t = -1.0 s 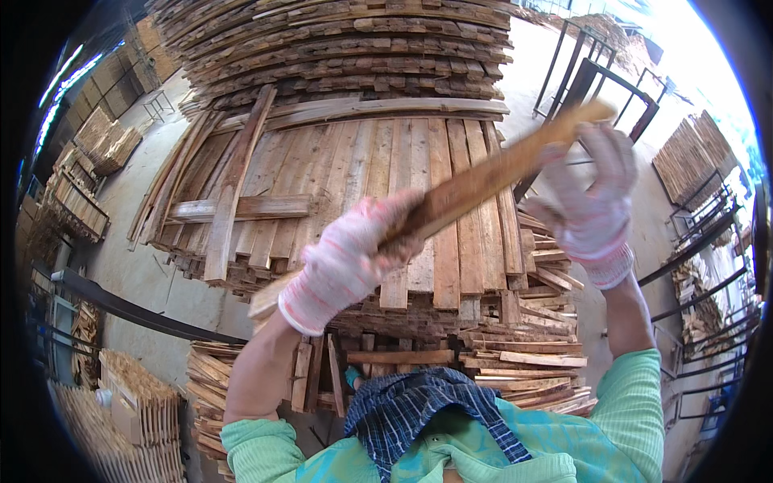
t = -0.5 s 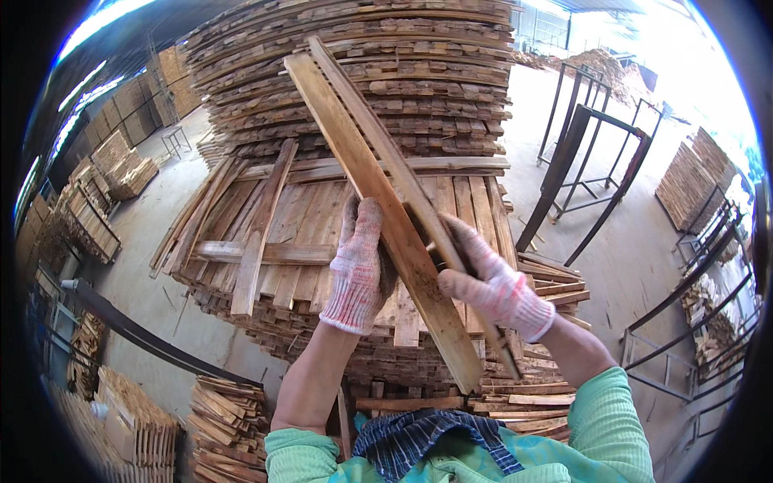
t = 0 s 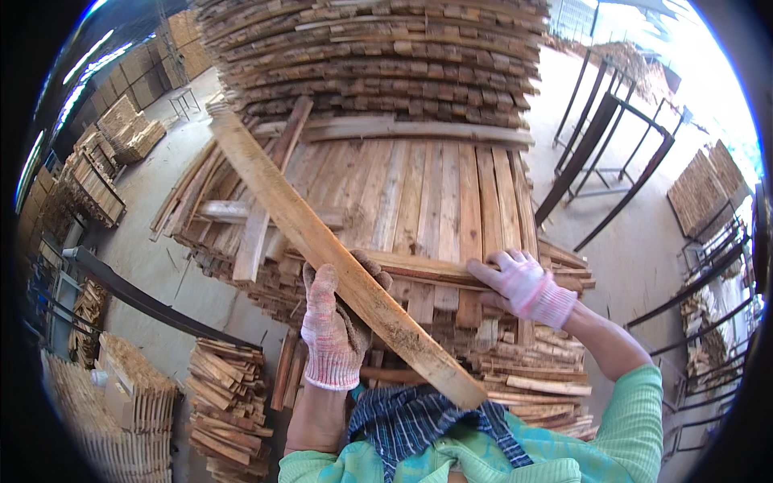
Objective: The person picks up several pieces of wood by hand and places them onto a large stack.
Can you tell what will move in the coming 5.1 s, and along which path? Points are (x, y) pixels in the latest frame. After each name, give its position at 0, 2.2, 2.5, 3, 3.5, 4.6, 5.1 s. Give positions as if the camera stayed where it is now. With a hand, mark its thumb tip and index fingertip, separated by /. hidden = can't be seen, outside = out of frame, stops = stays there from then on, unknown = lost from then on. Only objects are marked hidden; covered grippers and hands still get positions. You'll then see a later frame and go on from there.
long brown wooden plank: (338, 266) (251, 188) (290, 190) (437, 217) (437, 233) (431, 218) hidden
light tan wooden plank: (423, 270) (415, 255) (414, 252) (449, 256) (449, 256) (449, 256) hidden
left hand: (336, 273)/(338, 248) (260, 187)/(253, 158) (305, 188)/(303, 153) (456, 213)/(438, 174) (457, 227)/(439, 189) (485, 209)/(502, 197) (531, 482)/(532, 479)
right hand: (486, 295)/(473, 265) (428, 270)/(415, 237) (436, 274)/(424, 236) (524, 157)/(524, 136) (507, 159)/(506, 134) outside outside

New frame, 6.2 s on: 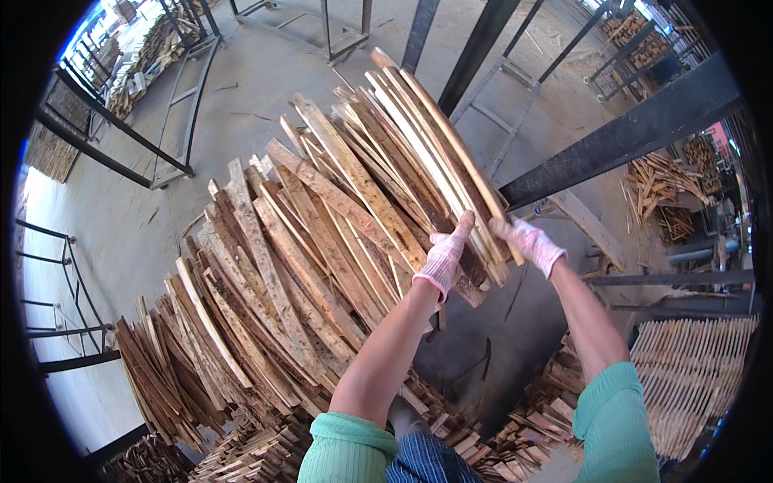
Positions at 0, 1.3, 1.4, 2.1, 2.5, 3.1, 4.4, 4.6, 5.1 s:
large bundle of wooden slats: (423, 181) (435, 215) (424, 222) (396, 269) (403, 273) (404, 362) (99, 454) hidden hidden
left hand: (481, 217)/(439, 239) (466, 296)/(405, 274) (464, 298)/(403, 278) (376, 372)/(352, 327) (379, 380)/(354, 336) (385, 478)/(365, 424) unknown
right hand: (497, 227)/(498, 221) (482, 274)/(466, 256) (480, 272)/(461, 261) (440, 319)/(427, 306) (425, 324)/(427, 313) (452, 387)/(427, 382) unknown

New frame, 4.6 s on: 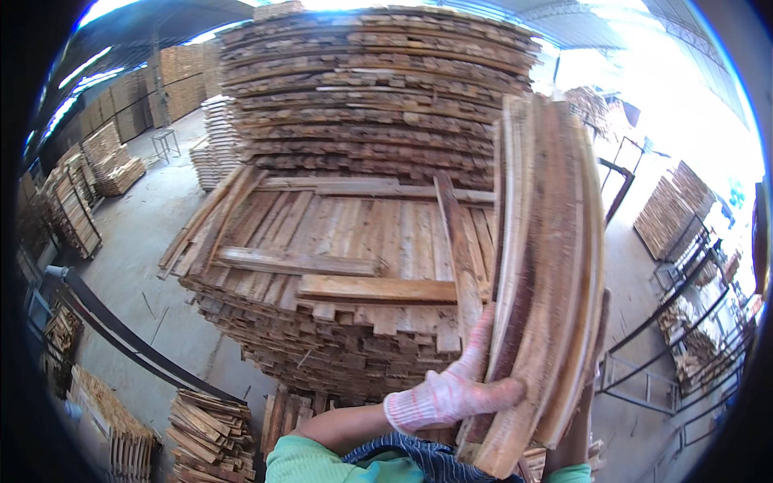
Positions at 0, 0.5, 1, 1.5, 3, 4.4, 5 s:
large bundle of wooden slats: (543, 278) (371, 243) (356, 251) (369, 254) (338, 242) (227, 251) (277, 252)
left hand: (518, 388)/(486, 312) (377, 230)/(339, 200) (336, 236)/(314, 215) (348, 243)/(326, 204) (253, 219)/(249, 203) (208, 211)/(210, 213) (210, 212)/(207, 209)
right hand: (608, 304)/(577, 287) (400, 240)/(419, 228) (405, 226)/(417, 202) (395, 208)/(402, 181) (350, 216)/(363, 185) (234, 210)/(253, 202) (264, 218)/(289, 199)

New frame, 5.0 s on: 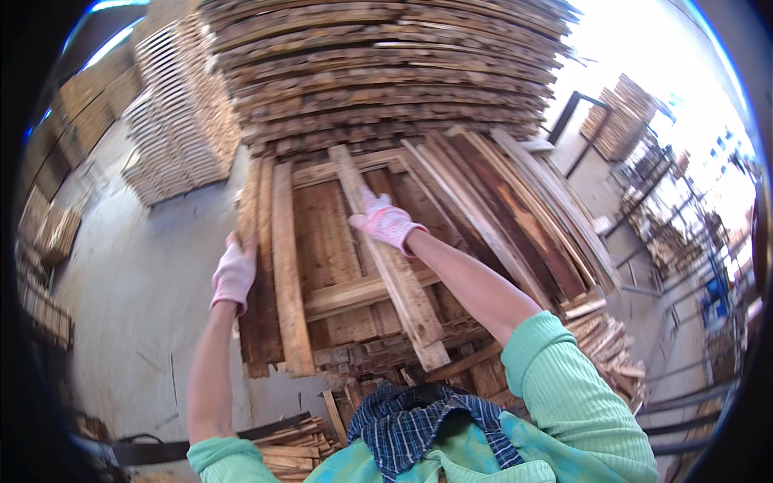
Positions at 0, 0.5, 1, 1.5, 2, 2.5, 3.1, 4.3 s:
large bundle of wooden slats: (386, 254) (395, 256) (277, 277) (292, 269) (278, 268) (475, 222) (506, 213) (493, 226)
left hand: (256, 235)/(238, 231) (391, 235)/(375, 209) (290, 256)/(275, 221) (249, 221)/(240, 229) (243, 222)/(232, 221) (463, 196)/(427, 201) (364, 210)/(331, 204) (468, 195)/(458, 200)
right hand: (359, 218)/(372, 186) (456, 218)/(469, 178) (456, 208)/(456, 174) (331, 208)/(344, 178) (314, 219)/(318, 188) (483, 198)/(504, 183) (495, 193)/(511, 174) (478, 186)/(486, 172)

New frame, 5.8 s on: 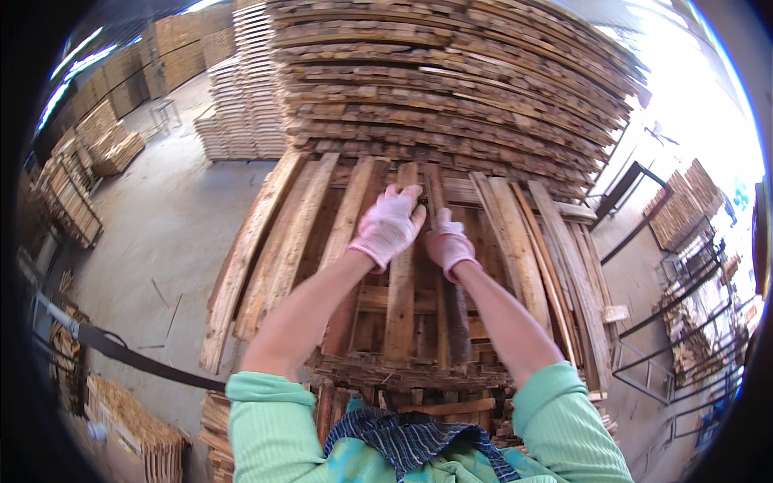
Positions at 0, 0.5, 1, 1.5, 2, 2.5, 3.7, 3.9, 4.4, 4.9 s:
large bundle of wooden slats: (405, 260) (340, 256) (324, 255) (533, 269) (523, 281) (480, 279) (448, 271) (437, 271) (418, 267) (398, 257)
left hand: (412, 209)/(401, 194) (244, 220)/(243, 228) (244, 217)/(243, 229) (409, 242)/(412, 219) (529, 245)/(493, 235) (446, 234)/(419, 205) (422, 236)/(421, 215) (420, 236)/(413, 214) (397, 236)/(392, 209) (297, 195)/(303, 186)
right hand: (434, 231)/(447, 215) (358, 220)/(396, 207) (493, 243)/(517, 227) (540, 230)/(549, 229) (529, 240)/(547, 226) (517, 241)/(539, 226) (473, 232)/(484, 236) (464, 235)/(486, 230) (435, 241)/(457, 225) (435, 225)/(459, 221)

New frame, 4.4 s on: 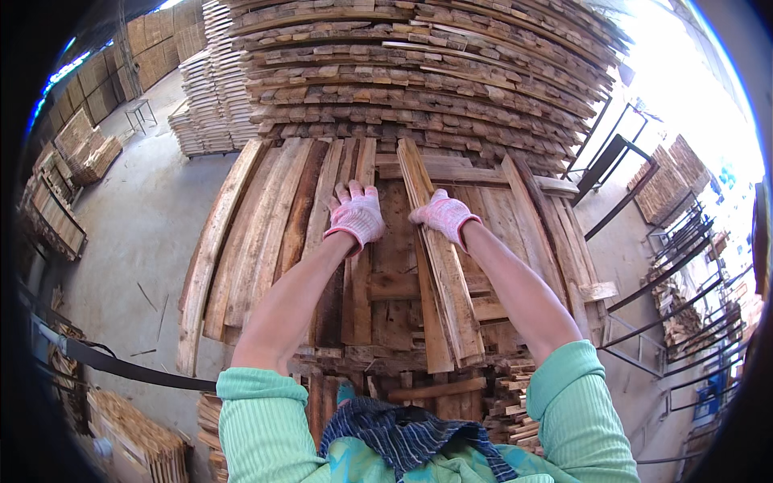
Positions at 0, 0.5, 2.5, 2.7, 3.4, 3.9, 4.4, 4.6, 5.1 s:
large bundle of wooden slats: (399, 248) (377, 238) hidden hidden hidden hidden hidden hidden hidden
dark brown wooden slat: hidden hidden (608, 444) (565, 435) (565, 414) (576, 468) (577, 450) stops
left hand: (376, 216)/(369, 189) (270, 180)/(276, 170) (613, 418)/(611, 416) (563, 422)/(560, 420) (520, 424)/(517, 419) (568, 456)/(584, 438) (564, 456)/(556, 443) (563, 472)/(559, 452) (557, 466)/(562, 444)
right hand: (415, 220)/(439, 202) (413, 204)/(440, 199) (538, 459)/(537, 458) (559, 455)/(563, 452) (544, 450)/(545, 452) (562, 457)/(547, 469) (561, 456)/(554, 463) (553, 471)/(552, 474) outside

